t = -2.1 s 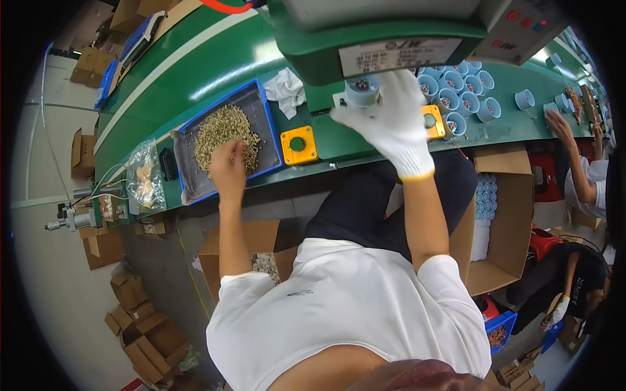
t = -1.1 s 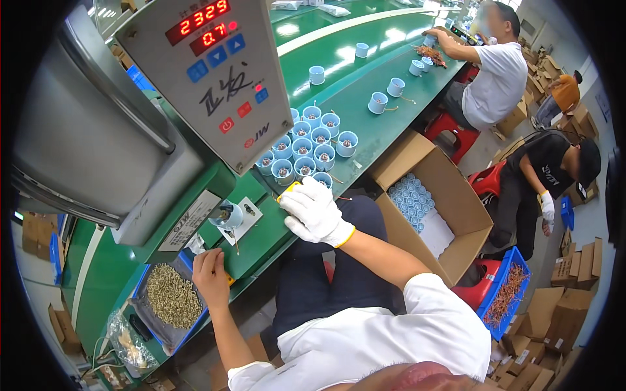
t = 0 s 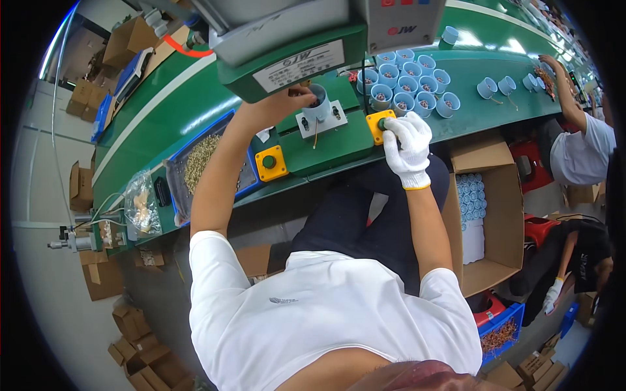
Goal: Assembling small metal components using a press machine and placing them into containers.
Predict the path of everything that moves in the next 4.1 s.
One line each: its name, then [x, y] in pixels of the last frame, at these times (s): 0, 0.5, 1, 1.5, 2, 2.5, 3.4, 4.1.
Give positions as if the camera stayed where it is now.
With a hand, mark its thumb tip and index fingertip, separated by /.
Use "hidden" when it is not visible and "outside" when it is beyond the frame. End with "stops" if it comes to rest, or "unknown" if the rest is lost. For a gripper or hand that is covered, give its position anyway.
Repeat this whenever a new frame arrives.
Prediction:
light blue plastic cup: [487, 89] [487, 89] [487, 89] [487, 89] [487, 89] [487, 89] [489, 88] [317, 100]
left hand: [313, 96]/[304, 91] [276, 140]/[272, 135] [239, 155]/[234, 151] [227, 163]/[227, 159] [250, 164]/[250, 163] [268, 148]/[266, 146] [271, 149]/[270, 145] [274, 146]/[272, 143]
right hand: [389, 130]/[389, 124] [390, 131]/[389, 124] [393, 129]/[390, 121] [405, 133]/[401, 125] [328, 130]/[340, 99] [309, 106]/[321, 71] [481, 69]/[492, 68] [305, 115]/[321, 78]

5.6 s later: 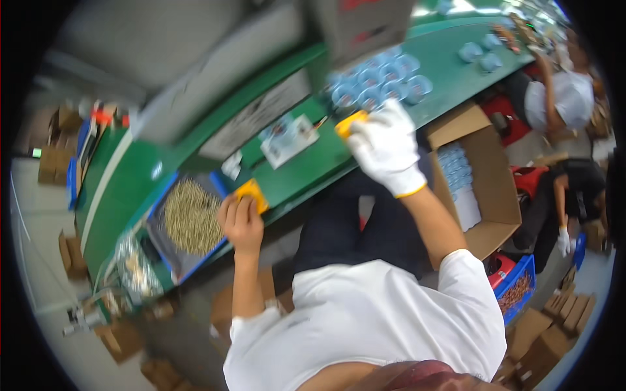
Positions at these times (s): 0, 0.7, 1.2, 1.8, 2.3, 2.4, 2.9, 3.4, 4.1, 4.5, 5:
light blue plastic cup: [279, 132] [279, 132] [279, 132] [279, 132] [279, 132] [279, 132] [279, 132] [279, 132] [279, 132] [278, 120] [365, 13]
left hand: [251, 200]/[250, 198] [257, 173]/[254, 168] [250, 171]/[246, 166] [279, 120]/[264, 115] [284, 120]/[274, 112] [282, 121]/[272, 109] [256, 197]/[247, 195] [211, 193]/[210, 188] [222, 195]/[218, 192] [250, 177]/[246, 175] [254, 180]/[252, 178]
right hand: [355, 139]/[360, 132] [368, 145]/[373, 133] [369, 136]/[371, 130] [375, 135]/[376, 125] [368, 137]/[369, 127] [367, 138]/[366, 127] [359, 134]/[360, 126] [380, 135]/[376, 123] [364, 142]/[368, 126] [271, 138]/[277, 102] [356, 21]/[360, 25]

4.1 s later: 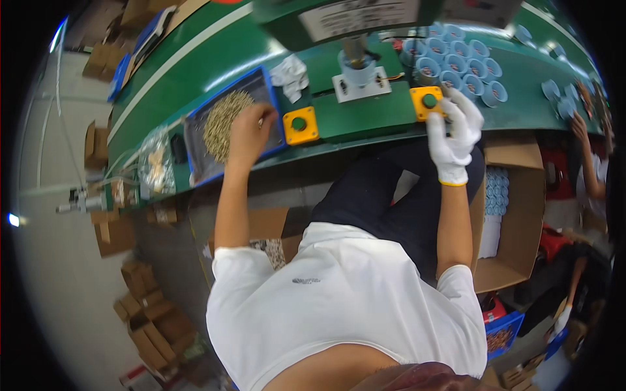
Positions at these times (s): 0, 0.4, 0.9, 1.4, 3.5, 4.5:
light blue plastic cup: [357, 67] [368, 52] [476, 2] [529, 28] stops
light blue plastic cup: [551, 90] [551, 90] [551, 90] [551, 91] [359, 68] [359, 68]
left hand: [272, 115]/[270, 111] [308, 105]/[305, 102] [311, 110]/[309, 107] [307, 108]/[306, 106] [311, 102]/[308, 99] [359, 59]/[346, 51]
right hand: [433, 113]/[441, 99] [347, 69]/[364, 39] [455, 7]/[458, 13] [548, 85]/[555, 87] [441, 109]/[447, 101] [440, 107]/[442, 101]

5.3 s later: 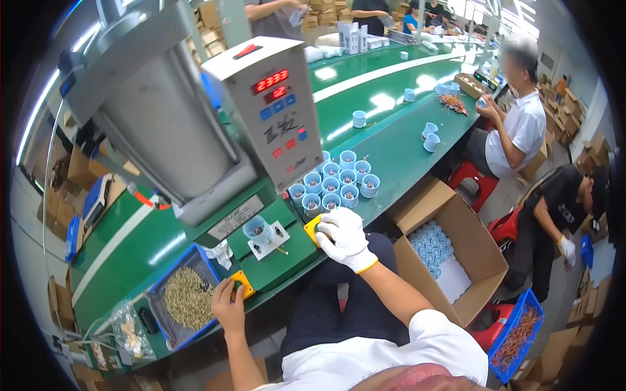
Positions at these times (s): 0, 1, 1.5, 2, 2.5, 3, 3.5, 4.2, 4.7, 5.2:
light blue plastic cup: [258, 231] [258, 231] [258, 231] [315, 177] hidden hidden hidden [342, 136] stops
light blue plastic cup: [369, 186] [369, 186] [369, 186] [369, 186] [369, 186] [306, 217] [255, 226] [259, 230] stops
left hand: [240, 288]/[233, 285] [211, 290]/[207, 289] [233, 274]/[230, 269] [245, 262]/[243, 257] [246, 263]/[244, 259] [247, 260]/[245, 255] [248, 259]/[247, 255] [237, 290]/[236, 287] [243, 264]/[241, 260] [245, 265]/[242, 262]
right hand: [318, 234]/[323, 230] [331, 230]/[334, 225] [295, 238]/[301, 214] [305, 175]/[311, 168] [349, 139]/[350, 135] [308, 224]/[318, 198] [253, 240]/[257, 207] [309, 235]/[315, 229] [316, 241]/[313, 231] [318, 241]/[316, 231]

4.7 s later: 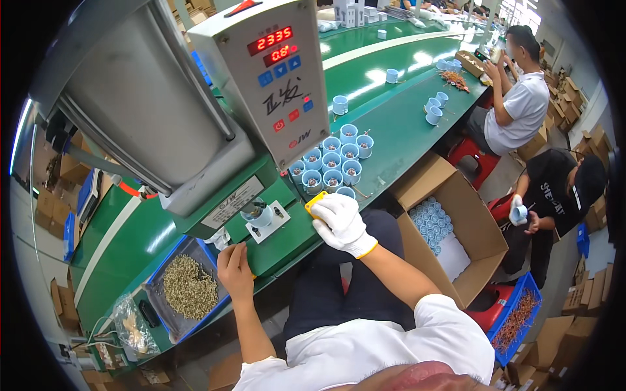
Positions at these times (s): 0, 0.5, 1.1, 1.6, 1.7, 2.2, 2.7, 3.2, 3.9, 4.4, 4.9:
light blue plastic cup: [258, 214] [258, 214] [258, 214] [258, 214] [258, 214] [258, 214] [258, 214] [258, 214] [258, 214] [256, 205] [331, 113]
left hand: [242, 250]/[240, 245] [244, 250]/[242, 247] [247, 234]/[244, 229] [259, 206]/[251, 200] [260, 204]/[254, 199] [245, 269]/[238, 266] [243, 273]/[239, 268] [201, 259]/[201, 256] [197, 276]/[192, 273] [191, 282]/[188, 282] [191, 283]/[188, 282]
right hand: [318, 222]/[315, 211] [320, 222]/[318, 211] [329, 211]/[329, 202] [325, 216]/[324, 206] [324, 216]/[324, 206] [328, 210]/[326, 202] [325, 208]/[326, 199] [337, 205]/[333, 197] [332, 208]/[332, 199] [254, 215]/[255, 190] [325, 111]/[328, 109]

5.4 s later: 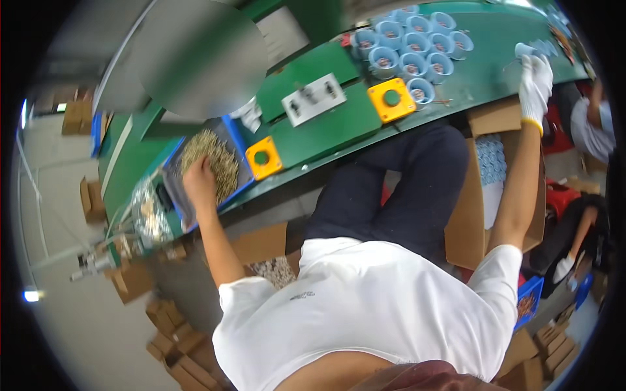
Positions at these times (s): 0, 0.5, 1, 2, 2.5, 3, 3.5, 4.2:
light blue plastic cup: [525, 53] [294, 88] [295, 93] stops
left hand: [205, 163]/[203, 160] [234, 163]/[229, 160] [261, 161]/[258, 159] [256, 161]/[254, 159] [260, 147]/[257, 144] [273, 151]/[269, 146] [271, 133]/[264, 131] [304, 83]/[296, 69]
right hand: [518, 53]/[522, 55] [288, 104]/[298, 66] [383, 96]/[388, 83] [386, 115]/[394, 107] [416, 99]/[412, 90] [426, 87]/[421, 80] [434, 91]/[420, 84] [432, 93]/[419, 87]

